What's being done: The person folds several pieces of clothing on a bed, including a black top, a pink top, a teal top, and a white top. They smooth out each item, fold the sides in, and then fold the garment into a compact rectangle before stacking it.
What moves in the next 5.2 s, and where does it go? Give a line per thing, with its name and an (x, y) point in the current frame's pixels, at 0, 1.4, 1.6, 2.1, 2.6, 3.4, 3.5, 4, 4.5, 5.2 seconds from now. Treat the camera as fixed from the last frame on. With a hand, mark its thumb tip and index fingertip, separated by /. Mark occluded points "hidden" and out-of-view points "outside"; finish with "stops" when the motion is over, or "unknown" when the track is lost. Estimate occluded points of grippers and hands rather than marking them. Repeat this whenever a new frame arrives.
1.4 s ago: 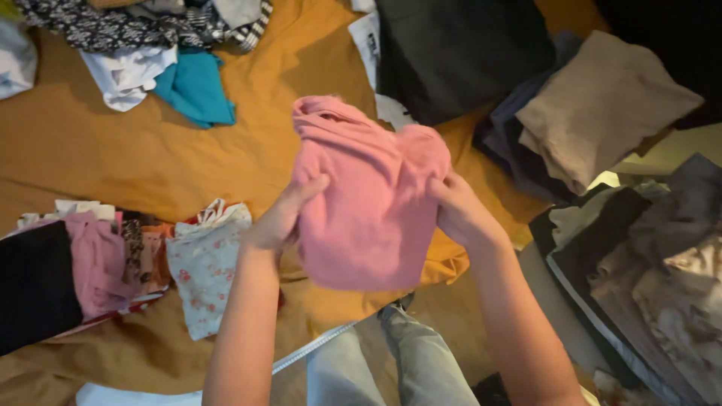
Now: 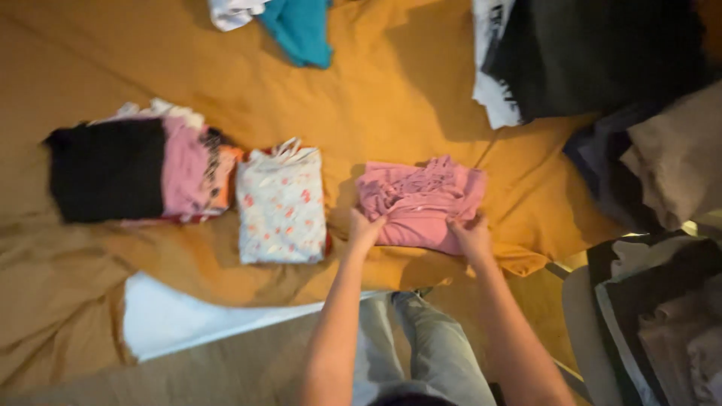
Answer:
pink top: (421, 205) (293, 214) (281, 191) stops
teal buttoned top: (300, 29) (300, 29) (300, 29) (308, 20) (373, 69) (447, 208) (459, 193) (524, 184) (435, 131) (444, 192)
left hand: (383, 215)/(360, 199) (320, 192)/(298, 157) (324, 145)/(295, 112) (318, 42)/(306, 40) (422, 173)/(429, 166) (398, 117)/(411, 65) (397, 114)/(404, 46) (323, 13)/(317, 2) (309, 159)/(316, 141) (407, 233)/(404, 219)
right hand: (449, 216)/(472, 212) (348, 168)/(354, 153) (356, 108)/(361, 96) (394, 67)/(391, 66) (417, 73)/(401, 80) (585, 190)/(580, 168) (609, 188)/(608, 176) outside (564, 181)/(581, 177) (445, 235)/(441, 229)

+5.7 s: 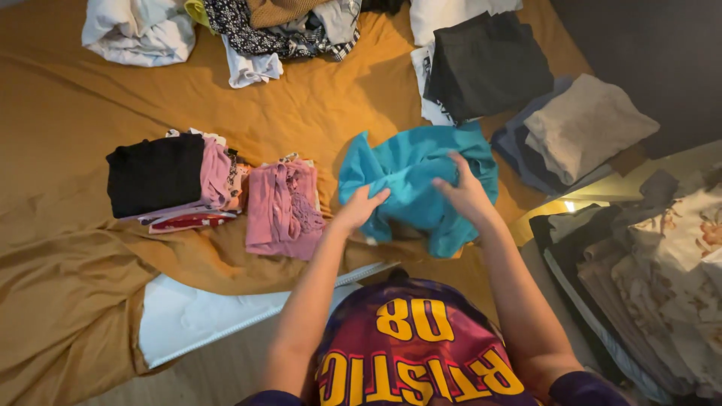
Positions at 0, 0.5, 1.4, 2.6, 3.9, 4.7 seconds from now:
teal buttoned top: (417, 186) (420, 184) (439, 172) (431, 163) (361, 187) (374, 183)
left hand: (392, 194)/(396, 191) (354, 173)/(360, 166) (327, 129)/(337, 119) (315, 136)/(322, 124) (284, 260)/(277, 253) (279, 228)/(274, 222)
right hand: (434, 179)/(439, 158) (442, 168)/(446, 162) (493, 131)/(495, 126) (541, 122)/(544, 108) (433, 198)/(438, 195) (477, 193)/(471, 192)

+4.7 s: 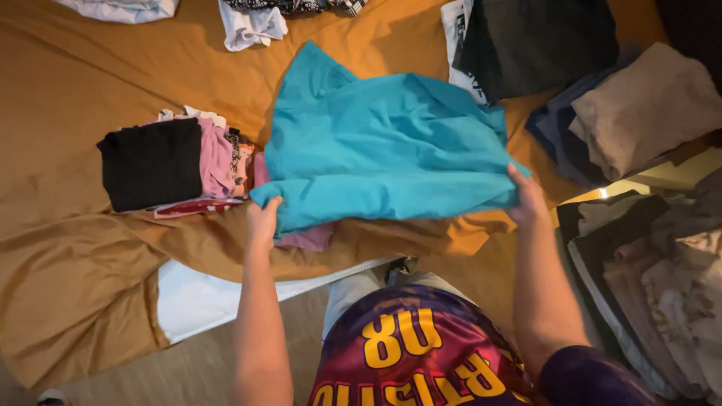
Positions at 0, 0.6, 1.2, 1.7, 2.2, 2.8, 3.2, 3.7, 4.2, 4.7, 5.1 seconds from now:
teal buttoned top: (386, 152) (418, 114) (421, 155) (414, 168) (457, 99) (386, 187) (387, 157) (393, 170) (399, 160) stops
left hand: (281, 200)/(277, 192) (251, 121)/(255, 118) (306, 193)/(304, 192) (314, 197)/(304, 185) (206, 88)/(205, 67) (255, 229)/(245, 239) (246, 179)/(243, 171) (269, 173)/(275, 179) (304, 186)/(283, 167) (290, 183)/(271, 174) (278, 190)/(265, 182)
right hand: (505, 168)/(497, 165) (610, 130)/(603, 131) (557, 224)/(558, 226) (524, 238)/(526, 240) outside/(709, 139) (521, 255)/(519, 250) (527, 209)/(517, 199) (524, 224)/(518, 220) (492, 213)/(515, 207) (534, 194)/(532, 198) (506, 217)/(514, 231)

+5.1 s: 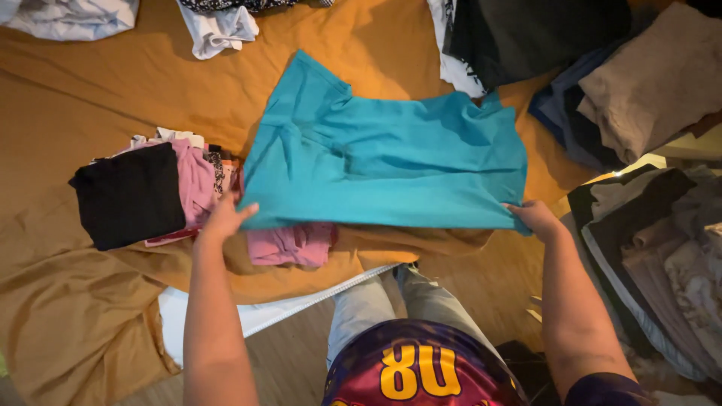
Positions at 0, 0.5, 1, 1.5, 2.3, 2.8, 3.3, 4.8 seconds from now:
teal buttoned top: (384, 160) (378, 160) (375, 165) (378, 169) (383, 156) (376, 175) (378, 180) (442, 177)
left hand: (256, 205)/(242, 195) (244, 209)/(236, 204) (249, 214)/(238, 211) (269, 131)/(256, 123) (272, 79)/(273, 78) (274, 183)/(271, 189) (275, 192)/(241, 189) (428, 216)/(415, 184)
right hand: (502, 204)/(511, 217) (506, 198)/(515, 211) (515, 196)/(511, 202) (495, 132)/(513, 113) (516, 113)/(518, 111) (515, 153)/(512, 164) (491, 178)/(517, 154) (511, 163)/(491, 169)

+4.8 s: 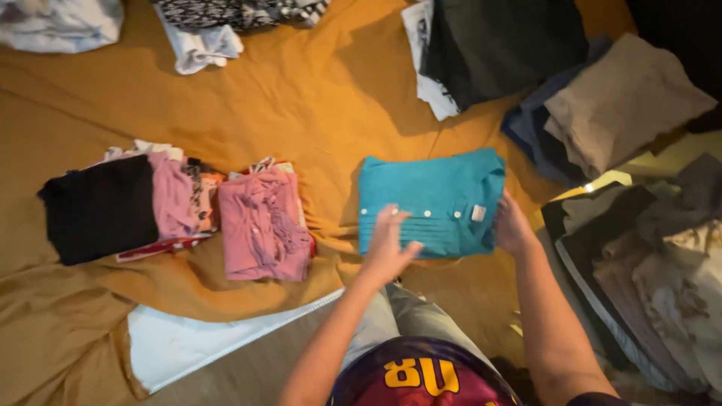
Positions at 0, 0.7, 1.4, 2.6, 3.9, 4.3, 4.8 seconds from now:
teal buttoned top: (430, 205) (425, 204) (430, 200) (389, 191) (396, 197) (383, 205) (394, 135)
left hand: (417, 246)/(404, 215) (372, 224)/(364, 222) (394, 211)/(389, 207) (339, 196)/(333, 198) (356, 249)/(344, 244) (358, 191)/(335, 184) (349, 141)/(353, 135)
right hand: (496, 193)/(477, 197) (487, 237)/(509, 229) (408, 256)/(404, 215) (431, 211)/(451, 176) (452, 251)/(433, 233) (421, 195)/(428, 192) (439, 147)/(434, 139)

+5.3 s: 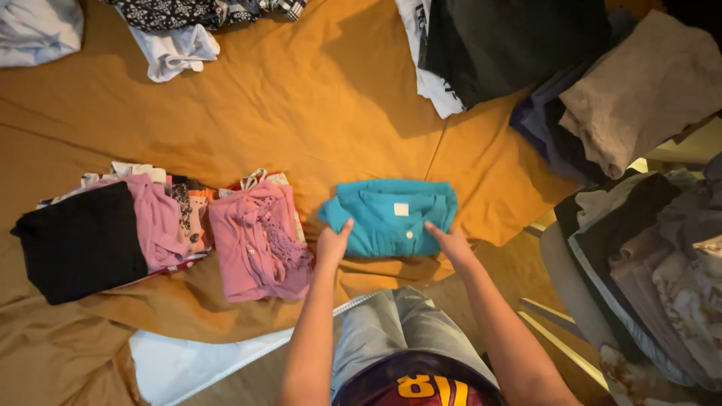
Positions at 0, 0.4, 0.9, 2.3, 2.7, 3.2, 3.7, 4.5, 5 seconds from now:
teal buttoned top: (390, 218) (393, 224) (376, 251) (257, 196) stops
white top: (176, 50) (176, 50) (176, 50) (176, 50) (176, 50) (171, 49) (229, 64) (398, 200) (529, 238)
left hand: (354, 225)/(348, 227) (367, 230)/(345, 224) (336, 247)/(323, 235) (313, 172)/(288, 142) (245, 66)/(225, 37) (219, 45)/(217, 39) (291, 70)/(297, 65) (234, 128)/(204, 74) (439, 212)/(427, 199)
right hand: (429, 225)/(429, 225) (421, 230)/(433, 220) (405, 273)/(401, 259) (311, 131)/(306, 126) (296, 38)/(296, 26) (283, 70)/(296, 61) (308, 101)/(304, 97) (596, 125)/(600, 116) outside

